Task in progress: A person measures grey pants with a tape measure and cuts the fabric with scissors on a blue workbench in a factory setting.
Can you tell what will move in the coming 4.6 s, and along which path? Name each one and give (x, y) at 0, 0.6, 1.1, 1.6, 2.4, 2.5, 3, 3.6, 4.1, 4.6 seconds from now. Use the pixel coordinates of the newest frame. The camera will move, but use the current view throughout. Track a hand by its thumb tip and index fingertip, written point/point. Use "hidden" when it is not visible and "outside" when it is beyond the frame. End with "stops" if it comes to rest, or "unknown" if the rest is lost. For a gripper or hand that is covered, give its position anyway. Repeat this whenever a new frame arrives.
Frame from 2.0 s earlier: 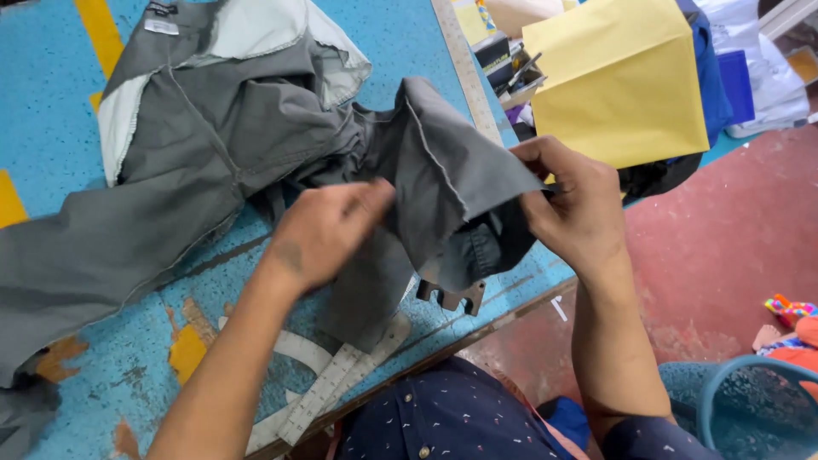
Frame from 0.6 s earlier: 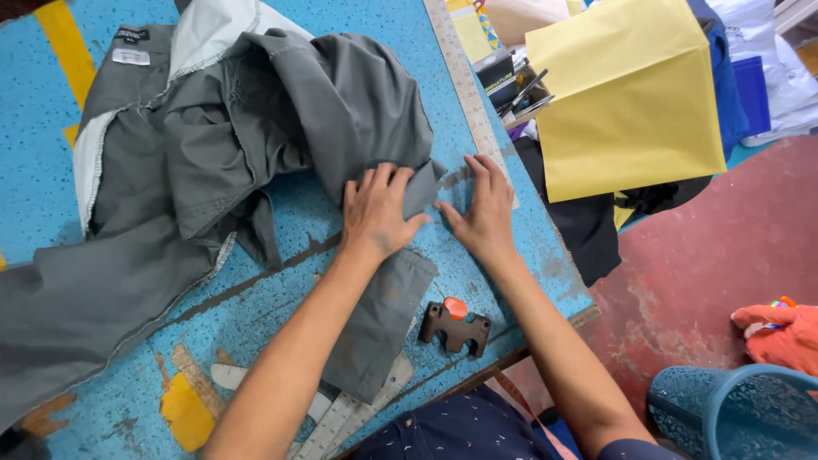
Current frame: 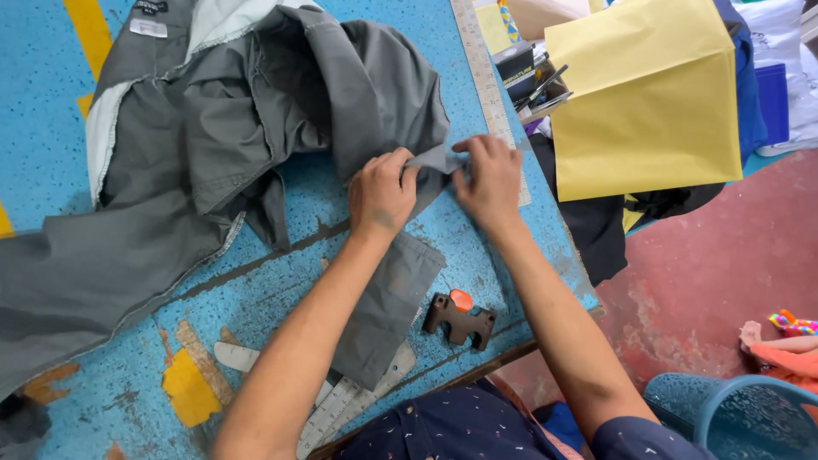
grey pants: (224, 147) (228, 154) (228, 155) (219, 179) stops
cut piece of grey fabric: (387, 309) (387, 309) (386, 309) (398, 304) (416, 290) (414, 288) (434, 278) (449, 265) (453, 249) (448, 233)
left hand: (411, 167)/(412, 168) (416, 176)/(416, 161) (414, 182)/(409, 155) (371, 310)/(357, 283) (388, 322)/(363, 288) (389, 322)/(364, 287) (417, 320)/(393, 276) (416, 277)/(399, 250) (423, 273)/(406, 256) (413, 238)/(401, 234)
right hand: (451, 176)/(457, 148) (464, 172)/(469, 155) (422, 268)/(435, 246) (441, 270)/(453, 258) (472, 254)/(477, 247) (470, 256)/(478, 247) (485, 254)/(494, 244) (504, 229)/(510, 225) (506, 205)/(512, 200) (497, 195)/(506, 184)

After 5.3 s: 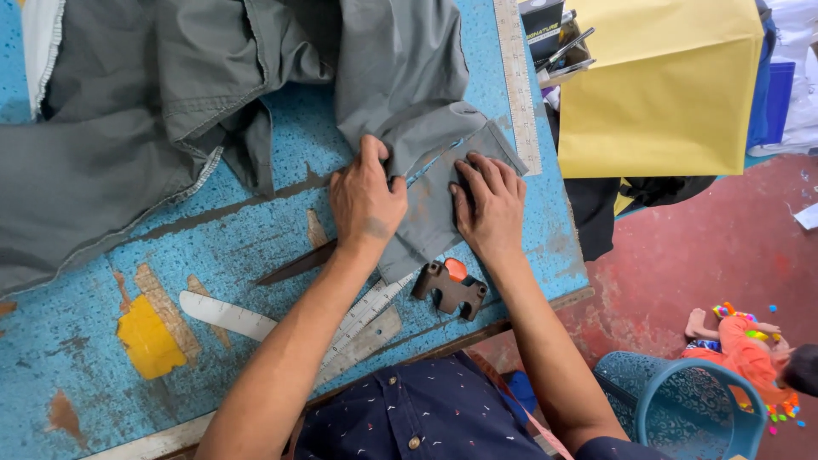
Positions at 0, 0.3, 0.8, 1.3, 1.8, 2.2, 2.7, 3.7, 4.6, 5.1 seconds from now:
left hand: (397, 179)/(384, 159) (395, 180)/(382, 159) (393, 182)/(381, 160) (394, 183)/(381, 160) (403, 194)/(381, 171) (397, 202)/(382, 202) (406, 206)/(393, 193) (414, 222)/(397, 192) (414, 223)/(397, 190) (414, 224)/(393, 181)
right hand: (454, 185)/(458, 165) (454, 182)/(458, 162) (456, 182)/(463, 161) (453, 185)/(461, 162) (435, 200)/(438, 174) (436, 199)/(438, 173) (430, 202)/(438, 171) (440, 206)/(439, 180) (453, 216)/(431, 210) (455, 211)/(438, 210)

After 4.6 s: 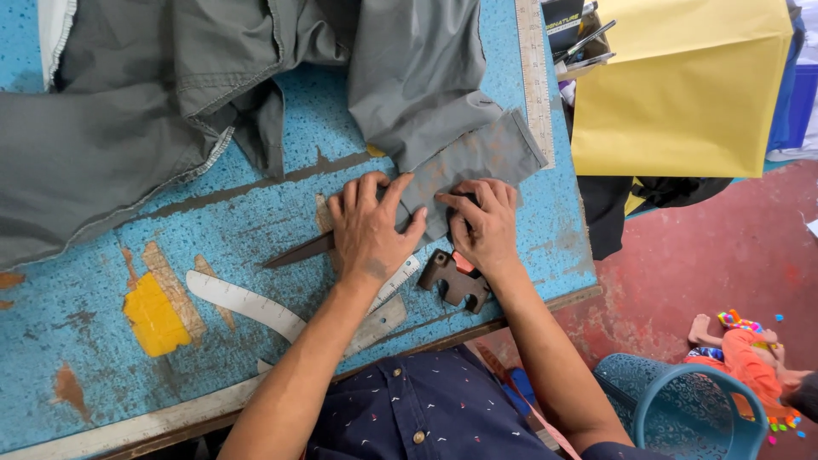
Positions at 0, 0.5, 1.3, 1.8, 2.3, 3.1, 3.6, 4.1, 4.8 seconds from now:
left hand: (422, 212)/(406, 179) (422, 214)/(402, 169) (426, 214)/(403, 159) (427, 216)/(396, 162) (430, 215)/(395, 164) (429, 215)/(393, 164) (430, 214)/(392, 163) stops
right hand: (462, 207)/(440, 201) (464, 203)/(446, 201) (462, 202)/(446, 198) (449, 197)/(449, 174) (450, 197)/(449, 174) (453, 197)/(452, 174) (450, 197)/(451, 173) stops

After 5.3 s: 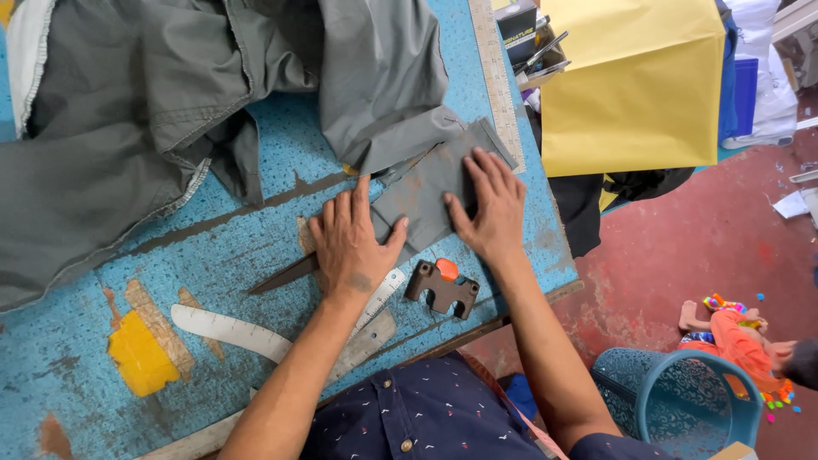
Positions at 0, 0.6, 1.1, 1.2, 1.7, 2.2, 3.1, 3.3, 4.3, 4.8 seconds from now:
right hand: (445, 195)/(462, 160) (494, 159)/(507, 142) (497, 159)/(506, 145) (502, 157)/(510, 141) (510, 157)/(517, 137) (511, 156)/(518, 138) (511, 157)/(515, 139) (510, 156)/(514, 139) (500, 157)/(509, 142) (496, 156)/(506, 141)

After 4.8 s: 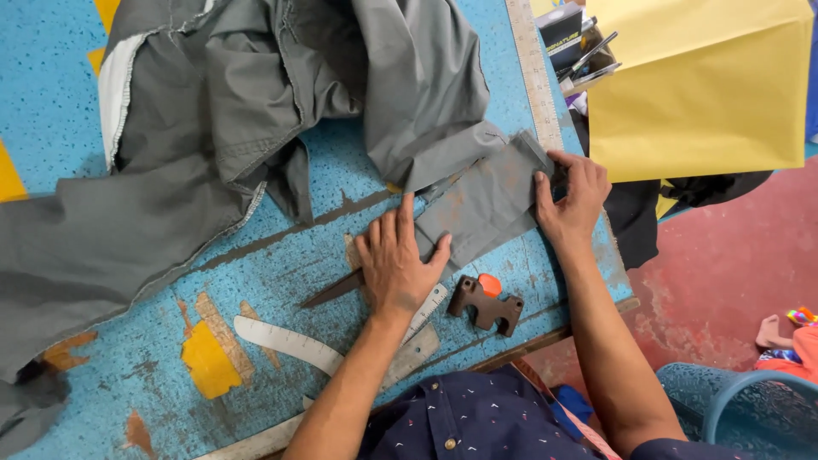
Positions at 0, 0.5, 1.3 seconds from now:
right hand: (539, 170)/(550, 154) (537, 173)/(552, 153) (471, 217)/(471, 192)

